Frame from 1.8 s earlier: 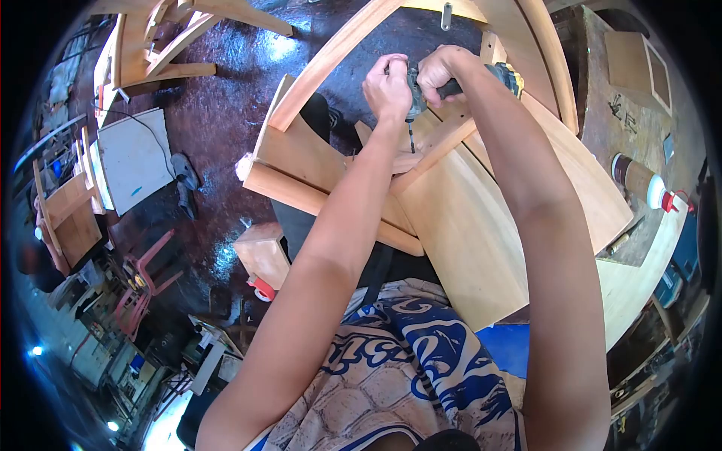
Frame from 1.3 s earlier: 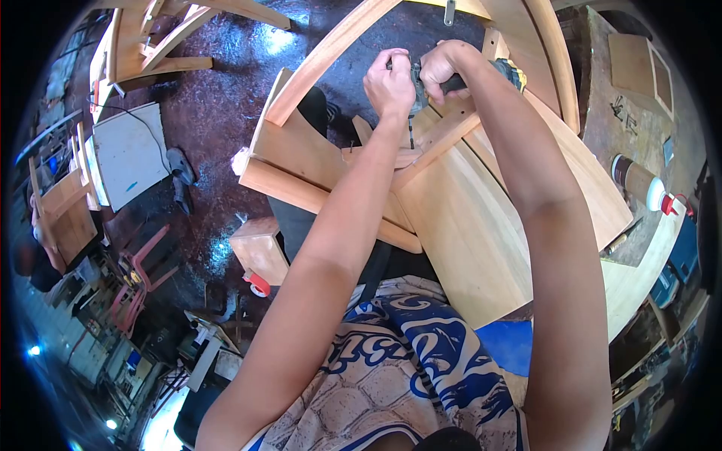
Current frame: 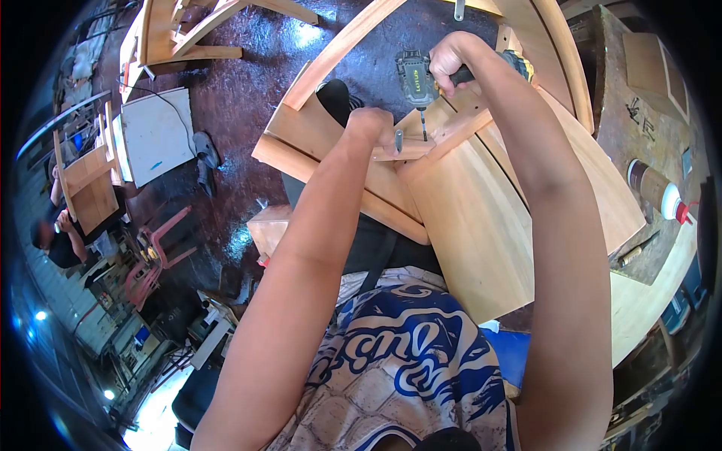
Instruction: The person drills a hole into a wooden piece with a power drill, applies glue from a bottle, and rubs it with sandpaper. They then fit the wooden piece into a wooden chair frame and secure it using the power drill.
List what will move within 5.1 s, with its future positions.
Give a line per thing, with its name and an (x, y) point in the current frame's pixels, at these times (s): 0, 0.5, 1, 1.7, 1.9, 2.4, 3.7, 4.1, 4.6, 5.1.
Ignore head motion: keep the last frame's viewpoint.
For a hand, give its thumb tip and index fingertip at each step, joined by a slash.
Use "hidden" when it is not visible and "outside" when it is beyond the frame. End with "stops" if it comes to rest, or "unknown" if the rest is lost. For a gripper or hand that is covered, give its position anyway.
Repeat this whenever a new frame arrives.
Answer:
cordless power drill: (422, 79) (421, 79) (421, 80) (420, 79) (420, 80) (425, 79) (428, 61) (432, 60) (419, 43) (428, 41)
left hand: (391, 157)/(381, 137) (390, 156)/(386, 136) (389, 156)/(388, 137) (390, 158)/(389, 137) (391, 157)/(389, 137) (388, 156)/(390, 136) (375, 158)/(367, 145) (379, 155)/(371, 144) (419, 97)/(402, 106) (418, 121)/(408, 131)
right hand: (453, 95)/(452, 89) (454, 93)/(451, 87) (454, 95)/(452, 90) (454, 95)/(453, 89) (453, 95)/(453, 89) (458, 99)/(454, 95) (448, 90)/(445, 86) (447, 90)/(445, 86) (440, 75)/(436, 67) (439, 72)/(425, 56)

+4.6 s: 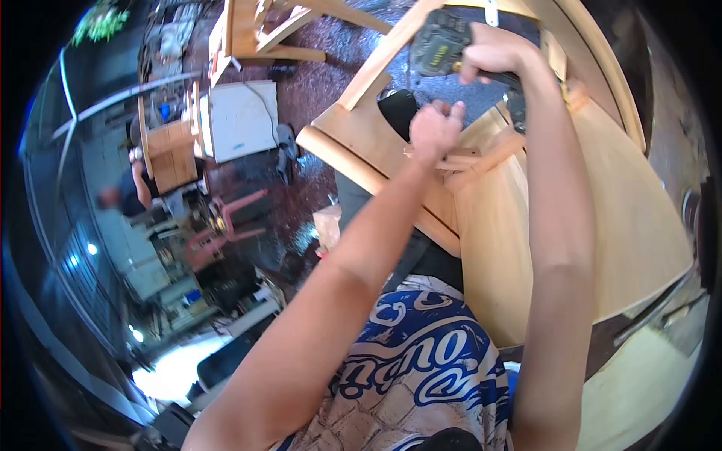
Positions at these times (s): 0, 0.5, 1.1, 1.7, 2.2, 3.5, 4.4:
cordless power drill: (444, 47) (448, 44) (444, 49) (435, 58) (442, 45) (443, 53) (442, 83)
wooden chair frame: (487, 167) (500, 153) (500, 153) (500, 153) (499, 157) (487, 158) (483, 159)
left hand: (460, 104)/(448, 114) (463, 130)/(455, 141) (463, 126)/(456, 138) (463, 125)/(455, 138) (447, 134)/(447, 128) (419, 165)/(409, 146) (453, 45)/(443, 51)
right hand: (467, 78)/(465, 71) (461, 73)/(449, 59) (456, 80)/(453, 68) (457, 91)/(447, 78) (463, 78)/(461, 65) (463, 84)/(456, 72) (450, 99)/(451, 99)

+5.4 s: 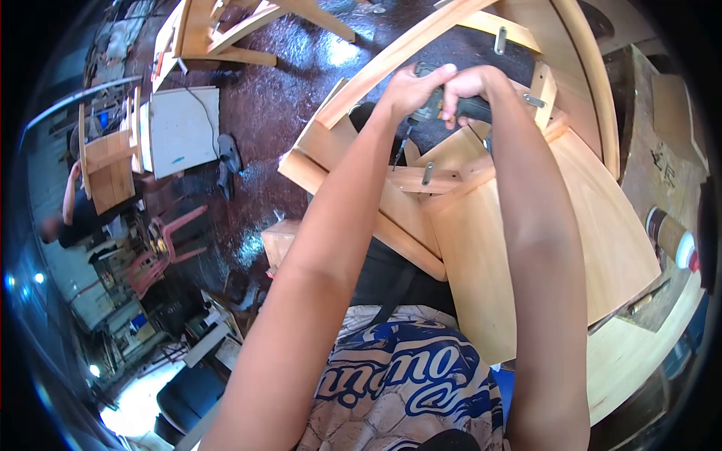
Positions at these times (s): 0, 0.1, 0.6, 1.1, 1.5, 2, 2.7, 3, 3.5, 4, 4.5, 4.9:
left hand: (449, 70)/(433, 71) (445, 66)/(430, 66) (436, 68)/(421, 74) (439, 69)/(403, 70) (432, 73)/(402, 76) (435, 78)/(415, 83) (437, 77)/(418, 82) (434, 79)/(409, 83) (431, 81)/(407, 86) (426, 83)/(408, 92) (429, 83)/(415, 92) (428, 80)/(402, 84)

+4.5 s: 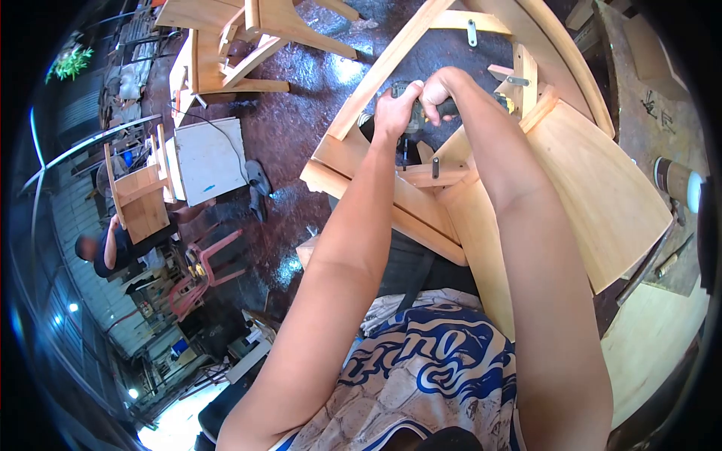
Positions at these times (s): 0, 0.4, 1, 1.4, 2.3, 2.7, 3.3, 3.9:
cordless power drill: (417, 110) (415, 110) (535, 134) hidden (643, 315) stops
wooden chair frame: (474, 175) (474, 175) (476, 186) (506, 197) (486, 176) (477, 169) (454, 163) (452, 164)
left hand: (417, 85)/(410, 95) (415, 83)/(397, 90) (335, 155)/(329, 145) (336, 161)/(327, 151) (304, 148)/(301, 136) stops
right hand: (438, 126)/(438, 123) (438, 125)/(436, 124) (568, 184)/(551, 113) unknown

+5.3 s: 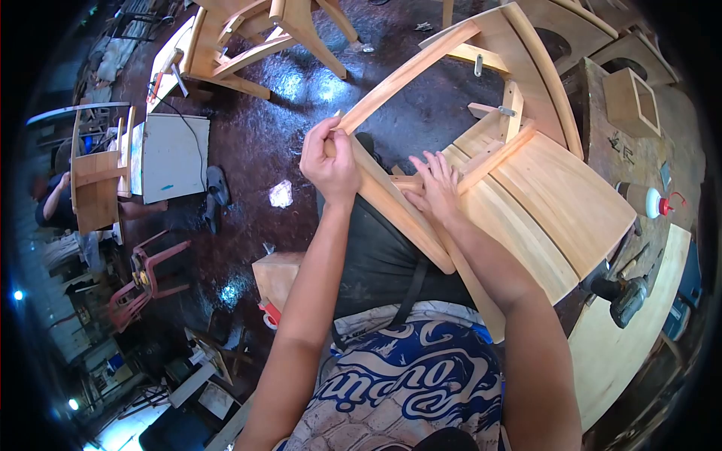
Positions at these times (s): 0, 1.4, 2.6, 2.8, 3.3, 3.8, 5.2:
wooden chair frame: (483, 171) (477, 183) (471, 181) (469, 179) (474, 173) (462, 125) (443, 129)
left hand: (337, 131)/(335, 120) (336, 133)/(334, 123) (336, 133)/(333, 124) (336, 134)/(333, 125) (326, 124)/(325, 116) (290, 79)/(292, 84) (324, 237)/(332, 233)
right hand: (407, 194)/(412, 159) (461, 169)/(457, 153) (470, 168)/(471, 146) (470, 168)/(470, 148) (489, 165)/(489, 161) (488, 280)/(571, 246) (567, 206)/(570, 186)

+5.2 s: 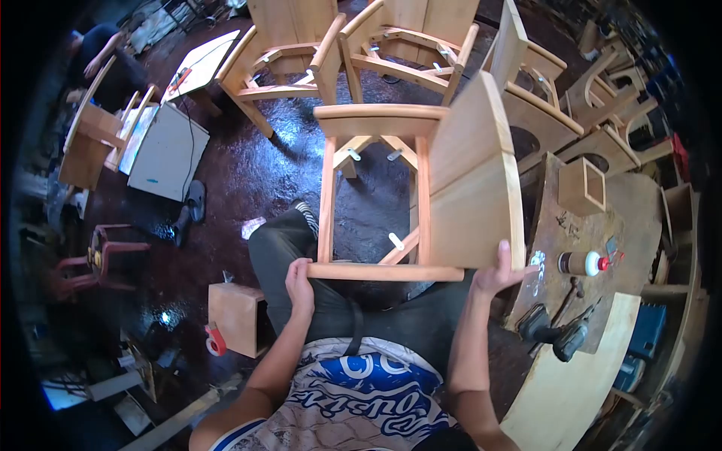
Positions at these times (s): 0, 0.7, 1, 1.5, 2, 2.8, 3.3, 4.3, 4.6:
wooden chair frame: (420, 192) (416, 159) (418, 156) (416, 154) (411, 149) stops
left hand: (301, 260)/(308, 260) (394, 273)/(392, 265) (396, 273)/(396, 265) (397, 268)/(395, 265) (392, 279)/(384, 269) (344, 267)/(342, 246) (350, 216)/(345, 204) (328, 194)/(325, 192) (330, 230)/(319, 205)
right hand: (506, 242)/(510, 231) (498, 178)/(502, 176) (468, 315)/(472, 307) (468, 304)/(475, 291) (475, 316)/(475, 302) (442, 289)/(486, 261) (454, 258)/(492, 238) (485, 250)/(497, 242) (490, 257)/(501, 246)

